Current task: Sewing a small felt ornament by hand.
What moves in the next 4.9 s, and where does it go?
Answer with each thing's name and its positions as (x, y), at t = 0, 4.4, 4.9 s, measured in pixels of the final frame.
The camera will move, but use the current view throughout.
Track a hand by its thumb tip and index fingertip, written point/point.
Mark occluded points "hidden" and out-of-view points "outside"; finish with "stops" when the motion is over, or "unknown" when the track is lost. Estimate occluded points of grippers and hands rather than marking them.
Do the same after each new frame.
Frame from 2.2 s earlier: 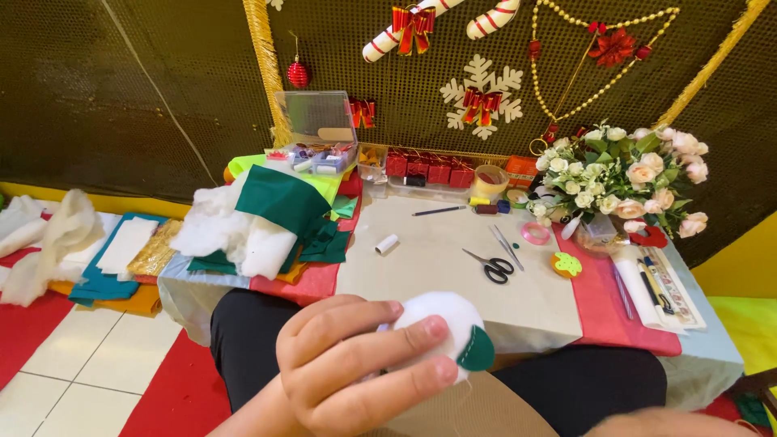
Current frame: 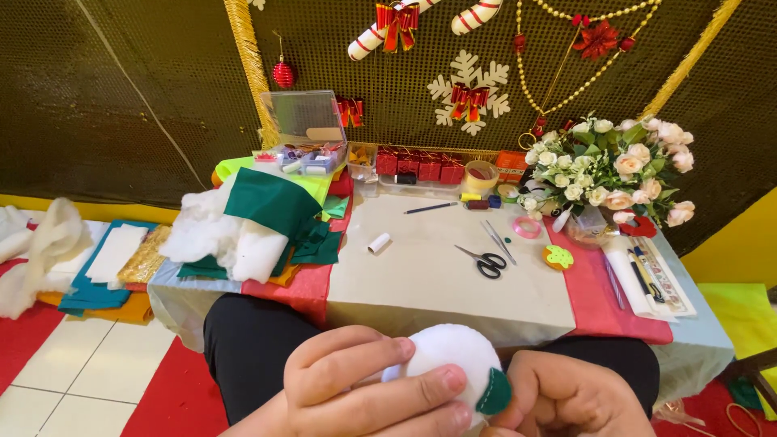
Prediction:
white and green felt ornament: (454, 368) (459, 387) (462, 395)
left hand: (462, 388)/(476, 405) (452, 407)/(467, 405) (452, 416)/(466, 411)

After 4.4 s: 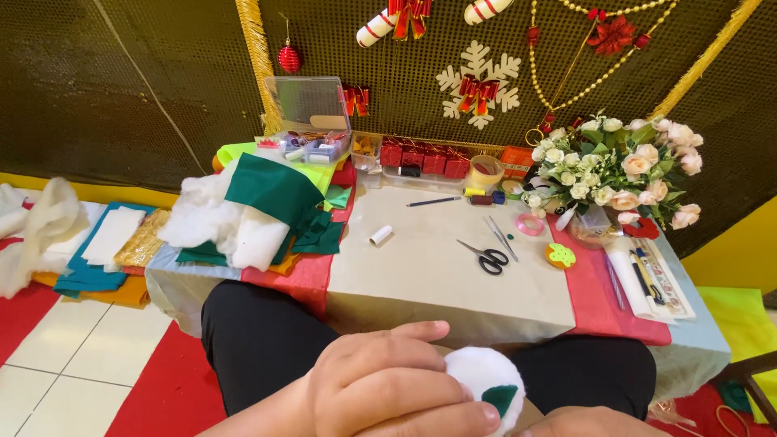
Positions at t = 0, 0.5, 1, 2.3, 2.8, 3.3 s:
white and green felt ornament: (483, 388) (487, 397) (490, 401) (496, 402) (492, 412) (490, 419)
sewing needle with white thread: hidden hidden hidden (502, 392) (531, 367) (555, 345)
left hand: (474, 409)/(492, 408) (475, 418)/(491, 414) (477, 431)/(488, 418) (479, 416)/(494, 408) (475, 405)/(499, 404) (486, 436)/(502, 408)

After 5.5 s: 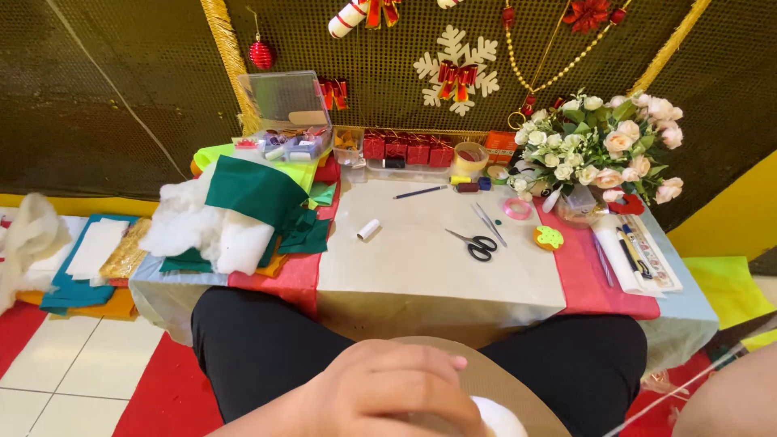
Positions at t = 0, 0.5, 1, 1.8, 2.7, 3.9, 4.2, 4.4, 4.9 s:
white and green felt ornament: (492, 420) (491, 419) (484, 409) (477, 413) (473, 410) (464, 396) (454, 376) (447, 356) (442, 357)
sewing needle with white thread: hidden hidden (712, 379) hidden hidden (489, 424) (478, 390) (477, 373) (514, 406)
left hand: (441, 436)/(455, 425) (449, 436)/(473, 423) (467, 431)/(486, 423) (438, 421)/(457, 425) (436, 416)/(459, 423) (450, 427)/(458, 415) (459, 393)/(475, 399) (463, 374)/(475, 379) (460, 376)/(465, 380)

